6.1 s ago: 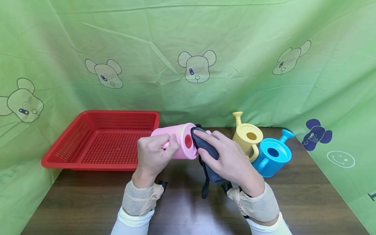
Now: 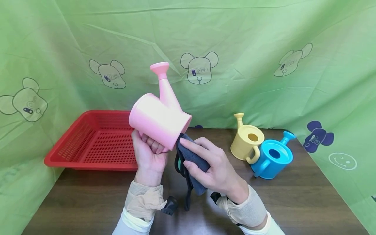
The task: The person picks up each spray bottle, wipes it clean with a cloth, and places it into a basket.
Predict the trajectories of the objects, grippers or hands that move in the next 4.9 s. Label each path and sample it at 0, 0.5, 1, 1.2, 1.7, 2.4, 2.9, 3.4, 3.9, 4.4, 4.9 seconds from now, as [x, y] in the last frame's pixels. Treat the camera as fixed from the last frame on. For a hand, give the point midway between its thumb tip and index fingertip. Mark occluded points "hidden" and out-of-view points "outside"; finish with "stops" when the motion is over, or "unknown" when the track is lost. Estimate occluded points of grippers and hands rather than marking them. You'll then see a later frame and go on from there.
pink watering can: [159, 120] [156, 119] [154, 118] [154, 118] [156, 119] [160, 120] [157, 119] [155, 118] [160, 120] [171, 127] [176, 133]
dark gray cloth: [191, 162] [188, 165] [189, 163] [189, 162] [194, 157] [194, 156] [192, 158] [191, 157] [196, 154] [213, 147] [216, 158]
left hand: [146, 134] [143, 133] [140, 132] [141, 132] [142, 132] [146, 132] [143, 132] [141, 131] [145, 133] [151, 133] [153, 130]
right hand: [186, 154] [182, 160] [181, 157] [181, 156] [188, 149] [190, 148] [187, 150] [185, 150] [190, 144] [215, 134] [212, 141]

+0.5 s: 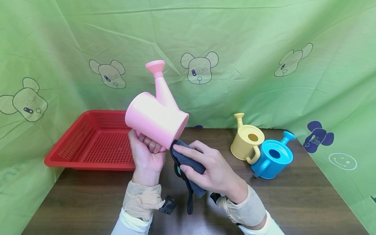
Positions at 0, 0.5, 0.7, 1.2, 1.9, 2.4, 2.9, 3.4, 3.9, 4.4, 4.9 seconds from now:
pink watering can: [156, 119] [154, 118] [155, 118] [156, 119] [160, 120] [157, 119] [155, 118] [160, 120] [171, 127] [176, 134] [170, 140]
dark gray cloth: [189, 165] [189, 163] [189, 162] [194, 157] [194, 156] [192, 158] [191, 158] [196, 154] [213, 147] [216, 158] [213, 166]
left hand: [143, 133] [140, 132] [141, 132] [143, 132] [146, 132] [143, 132] [141, 131] [145, 133] [151, 133] [154, 130] [156, 128]
right hand: [182, 160] [181, 157] [182, 156] [188, 149] [190, 148] [187, 150] [186, 150] [191, 144] [215, 134] [212, 141] [200, 150]

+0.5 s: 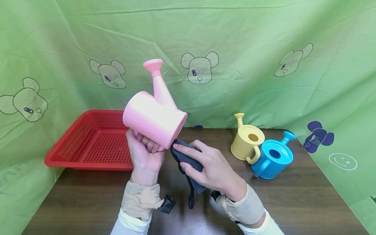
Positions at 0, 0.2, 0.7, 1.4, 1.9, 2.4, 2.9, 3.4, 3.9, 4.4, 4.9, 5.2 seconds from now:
pink watering can: [154, 118] [155, 118] [156, 119] [160, 120] [157, 119] [155, 118] [160, 120] [171, 127] [176, 134] [171, 140] [173, 139] [176, 131]
dark gray cloth: [189, 163] [189, 162] [194, 157] [194, 156] [192, 158] [191, 158] [197, 154] [214, 148] [217, 158] [213, 167] [218, 154] [235, 142]
left hand: [141, 132] [141, 132] [143, 132] [146, 132] [143, 132] [142, 132] [145, 134] [151, 133] [154, 131] [156, 128] [149, 127] [153, 141]
right hand: [182, 157] [182, 156] [188, 149] [190, 149] [187, 150] [186, 150] [191, 145] [216, 134] [212, 142] [201, 150] [212, 139] [236, 125]

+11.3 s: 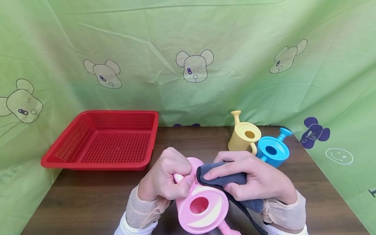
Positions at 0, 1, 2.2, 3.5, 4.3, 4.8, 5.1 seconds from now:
pink watering can: [200, 199] [204, 202] [172, 151] [119, 121] [117, 124] [125, 133] [129, 136]
dark gray cloth: [228, 181] [221, 171] [235, 157] [234, 145] [232, 138] stops
left hand: [185, 180] [190, 181] [145, 146] [97, 124] [99, 125] [113, 128] [118, 131]
right hand: [223, 184] [211, 168] [227, 146] [230, 133] [234, 125] stops

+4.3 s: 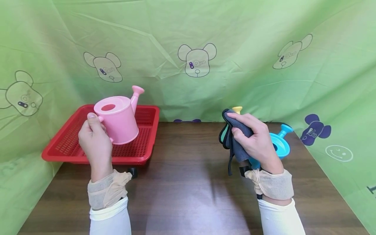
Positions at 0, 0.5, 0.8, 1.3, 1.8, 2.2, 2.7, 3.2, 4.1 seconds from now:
pink watering can: [117, 119] [126, 128] [130, 132] [134, 136] [137, 137] [137, 139] [136, 140] stops
dark gray cloth: [235, 135] [234, 135] [234, 135] [232, 134] [235, 137] [235, 137] [229, 136] [207, 147] [205, 157]
left hand: [99, 120] [113, 123] [118, 126] [126, 133] [134, 142] [138, 151] [138, 144] [198, 139] [200, 146]
right hand: [237, 121] [235, 122] [234, 122] [235, 121] [239, 123] [239, 124] [232, 124] [209, 143] [202, 152]

